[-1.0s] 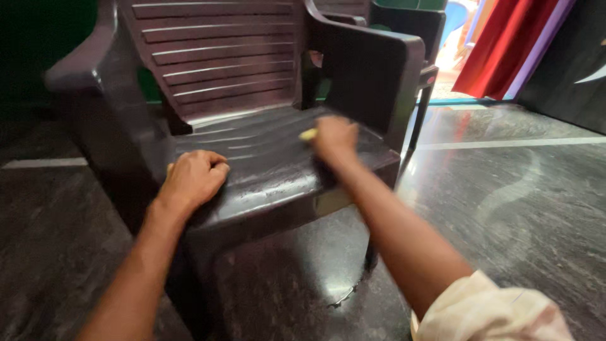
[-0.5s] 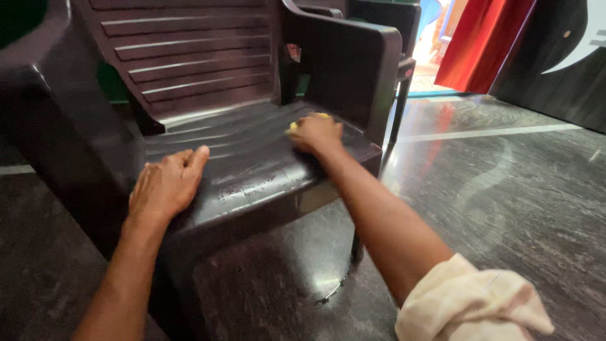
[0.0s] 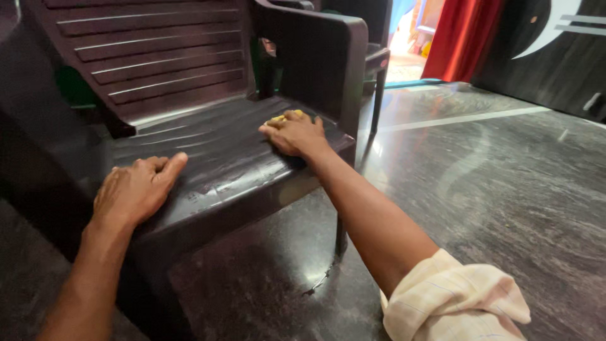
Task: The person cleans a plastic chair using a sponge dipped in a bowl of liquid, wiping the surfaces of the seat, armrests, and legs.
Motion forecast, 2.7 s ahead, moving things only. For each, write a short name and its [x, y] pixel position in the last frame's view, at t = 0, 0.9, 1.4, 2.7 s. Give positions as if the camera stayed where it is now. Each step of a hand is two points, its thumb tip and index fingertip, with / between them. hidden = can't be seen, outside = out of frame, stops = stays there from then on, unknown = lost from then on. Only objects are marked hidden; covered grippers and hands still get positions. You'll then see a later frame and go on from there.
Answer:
yellow sponge: [285, 117] [303, 129] [292, 120] [223, 167]
left hand: [182, 157]/[166, 161] [186, 176]/[169, 168] [224, 163]/[221, 157] [202, 152]/[204, 150]
right hand: [244, 139]/[247, 127] [261, 149]/[278, 145] [253, 141]/[274, 145] [228, 172]/[227, 180]

